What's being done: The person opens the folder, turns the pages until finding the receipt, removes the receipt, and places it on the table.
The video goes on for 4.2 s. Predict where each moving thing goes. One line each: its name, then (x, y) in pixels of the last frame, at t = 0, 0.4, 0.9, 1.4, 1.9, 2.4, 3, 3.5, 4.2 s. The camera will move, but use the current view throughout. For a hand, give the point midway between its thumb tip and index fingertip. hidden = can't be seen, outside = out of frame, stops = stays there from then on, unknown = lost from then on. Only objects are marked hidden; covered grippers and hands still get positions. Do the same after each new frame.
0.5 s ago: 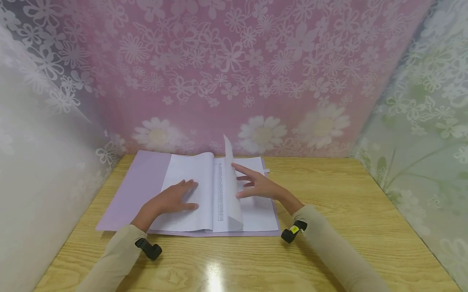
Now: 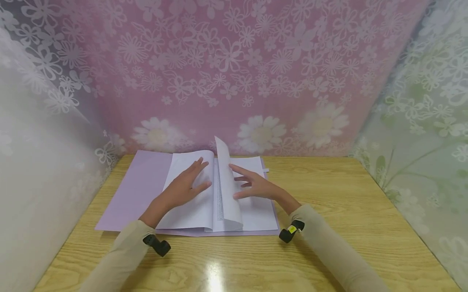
white printed page: (228, 185) (225, 184) (220, 185) (209, 190) (201, 191) (193, 192) (190, 193) (187, 194) (185, 195)
left hand: (215, 172) (226, 173) (222, 180) (215, 184) (209, 185) (203, 189) (203, 193) (199, 196) (195, 198)
right hand: (236, 179) (234, 180) (234, 179) (233, 180) (237, 179) (245, 177) (260, 169) (268, 164) (264, 165)

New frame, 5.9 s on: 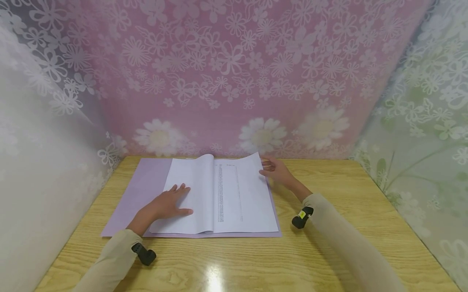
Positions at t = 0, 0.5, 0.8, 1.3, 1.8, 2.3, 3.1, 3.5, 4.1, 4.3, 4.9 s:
white printed page: (241, 194) (242, 194) (241, 193) (241, 192) (239, 192) (235, 193) (233, 189) (230, 185) (226, 186) stops
right hand: (265, 164) (266, 164) (264, 165) (264, 168) (262, 175) (255, 178) (243, 178) (239, 180) (235, 181) stops

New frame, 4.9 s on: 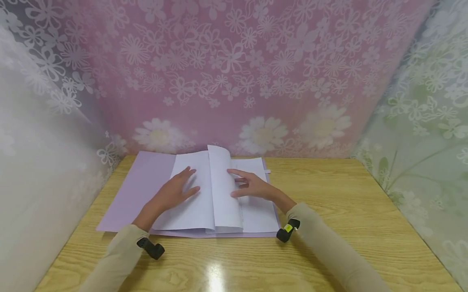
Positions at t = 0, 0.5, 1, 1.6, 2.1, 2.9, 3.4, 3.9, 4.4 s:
white printed page: (224, 187) (223, 189) (219, 191) (210, 192) (200, 192) (195, 191) (191, 193) (188, 196) (188, 195)
left hand: (203, 179) (221, 180) (220, 187) (215, 185) (212, 185) (205, 186) (200, 189) (196, 193) (196, 195)
right hand: (234, 181) (233, 181) (232, 183) (230, 184) (231, 185) (237, 182) (244, 178) (254, 172) (261, 168)

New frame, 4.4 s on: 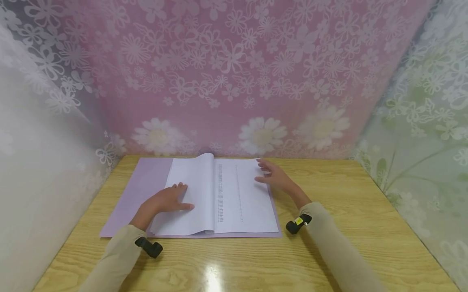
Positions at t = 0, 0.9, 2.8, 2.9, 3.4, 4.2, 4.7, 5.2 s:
white printed page: (242, 195) (239, 190) (242, 190) (241, 190) (241, 186) (239, 188) (236, 188) (229, 189)
right hand: (261, 169) (264, 167) (267, 164) (268, 164) (267, 165) (261, 173) (254, 172) (248, 171)

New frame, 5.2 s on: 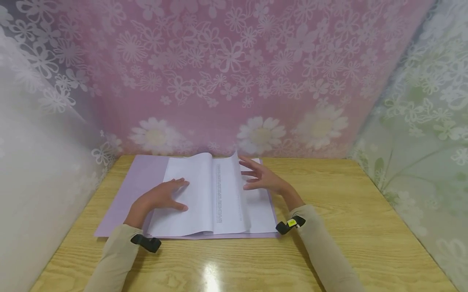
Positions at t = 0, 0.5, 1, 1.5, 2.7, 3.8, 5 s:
white printed page: (232, 194) (233, 187) (231, 186) (229, 186) (203, 190) (195, 192) (189, 194)
white printed page: (259, 203) (259, 203) (259, 203) (259, 203) (259, 203) (259, 203) (246, 192)
left hand: (193, 195) (201, 186) (226, 168) unknown
right hand: (247, 171) (240, 175) (238, 175) (237, 174) (241, 170) (262, 167) (262, 171)

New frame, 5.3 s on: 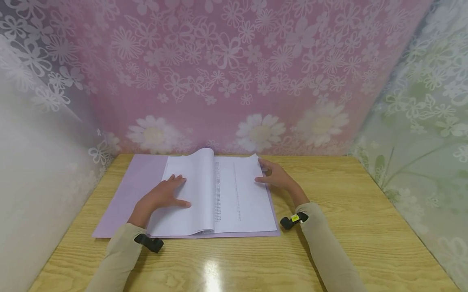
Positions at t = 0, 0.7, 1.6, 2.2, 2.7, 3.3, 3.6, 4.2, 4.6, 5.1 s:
white printed page: (241, 194) (241, 193) (240, 190) (238, 191) (236, 192) (236, 189) (235, 187) stops
right hand: (261, 169) (264, 164) (261, 165) (257, 171) (252, 172) (244, 173) (241, 173) (240, 173) stops

